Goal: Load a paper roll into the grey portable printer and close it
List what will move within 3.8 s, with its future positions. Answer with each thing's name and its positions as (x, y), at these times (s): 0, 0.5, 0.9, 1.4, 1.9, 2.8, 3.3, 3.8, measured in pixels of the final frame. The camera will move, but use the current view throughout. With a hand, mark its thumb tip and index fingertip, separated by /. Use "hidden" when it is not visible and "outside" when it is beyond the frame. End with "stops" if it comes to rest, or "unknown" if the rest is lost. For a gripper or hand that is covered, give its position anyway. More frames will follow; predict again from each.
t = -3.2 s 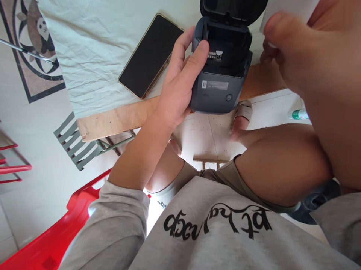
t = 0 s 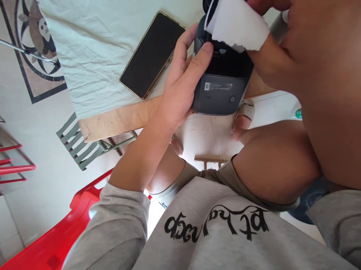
grey portable printer: (223, 75) (223, 79) (225, 68) (223, 82) (225, 70) (230, 65) (227, 63) (236, 59)
white paper roll with wide black core: (236, 22) (233, 52) (230, 44) (226, 32) (242, 24) (231, 44) (233, 53) (239, 71)
left hand: (209, 39)/(217, 30) (214, 40)/(219, 29) (209, 40)/(219, 32) (209, 38)/(220, 34) (212, 41)/(217, 31) (218, 36)/(220, 25) (214, 43)/(220, 23) (231, 75)/(226, 22)
right hand: (263, 34)/(250, 6) (245, 68)/(242, 33) unknown

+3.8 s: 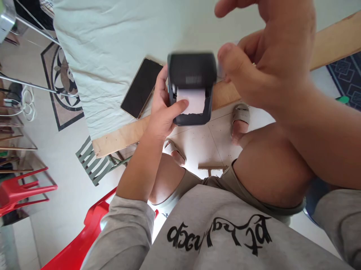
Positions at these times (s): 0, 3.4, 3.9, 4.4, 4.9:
white paper roll with wide black core: (191, 96) (293, 19) (287, 21) stops
white paper roll with narrow core: (225, 57) (225, 57) (227, 52) (195, 65) (188, 89)
right hand: (230, 49)/(223, 11) (278, 43)/outside (220, 68)/(216, 37) (206, 73)/(190, 50) (193, 105)/(197, 100)

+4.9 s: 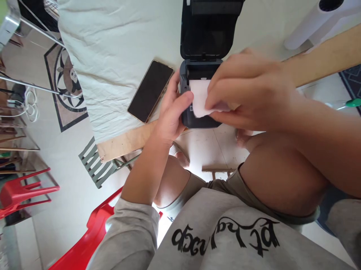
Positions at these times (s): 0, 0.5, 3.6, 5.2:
white paper roll with wide black core: (313, 21) hidden hidden (221, 66)
white paper roll with narrow core: (203, 93) (205, 94) (279, 40) hidden
left hand: (194, 87)/(195, 69) (204, 100)/(187, 59) (185, 79)/(202, 85) (187, 78)/(201, 81)
right hand: (209, 110)/(210, 104) (266, 34)/outside (288, 1)/(246, 6) (220, 80)/(215, 37)

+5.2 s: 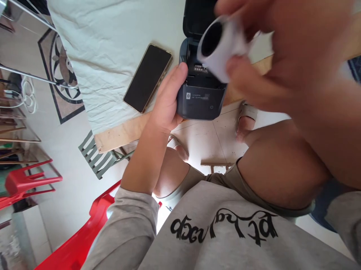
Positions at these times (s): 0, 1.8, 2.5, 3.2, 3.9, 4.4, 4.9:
grey portable printer: (203, 81) (208, 70) (210, 65) (208, 72) (200, 77) (207, 69) (204, 78)
white paper roll with wide black core: (222, 46) (203, 99) (204, 94) (203, 105) (193, 99) (202, 81) (204, 79)
left hand: (184, 61)/(200, 66) (173, 65)/(170, 47) (162, 82)/(150, 54) (170, 62)/(196, 60) (171, 65)/(198, 66) (177, 62)/(202, 62) (182, 70)/(194, 70)
right hand: (220, 61)/(217, 11) (209, 78)/(211, 44) (211, 73)/(214, 40) (209, 83)/(210, 45) (207, 100)/(202, 41) (230, 71)/(223, 7) (261, 32)/outside

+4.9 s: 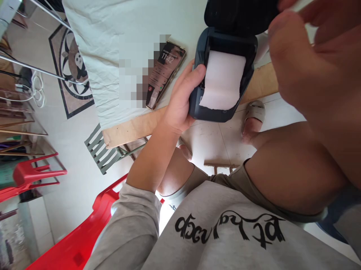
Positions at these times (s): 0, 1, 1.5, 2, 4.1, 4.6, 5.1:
grey portable printer: (223, 73) (221, 74) (224, 75) (224, 72) (220, 79) (214, 74) (220, 72)
white paper roll with wide black core: (225, 73) hidden hidden (341, 8) (341, 8) (341, 8) hidden
white paper roll with narrow core: (274, 28) (274, 28) (274, 28) (274, 28) (239, 41) (217, 80) (219, 94)
left hand: (203, 63)/(212, 66) (204, 61)/(220, 67) (207, 59)/(217, 73) (206, 57)/(224, 63) (205, 61)/(214, 76) (209, 81)/(199, 37) (215, 79)/(203, 38)

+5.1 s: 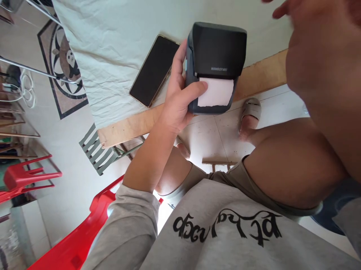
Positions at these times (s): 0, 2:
white paper roll with narrow core: (215, 90) (221, 71)
left hand: (211, 75)/(198, 32) (203, 58)/(218, 61)
right hand: (277, 16)/outside outside

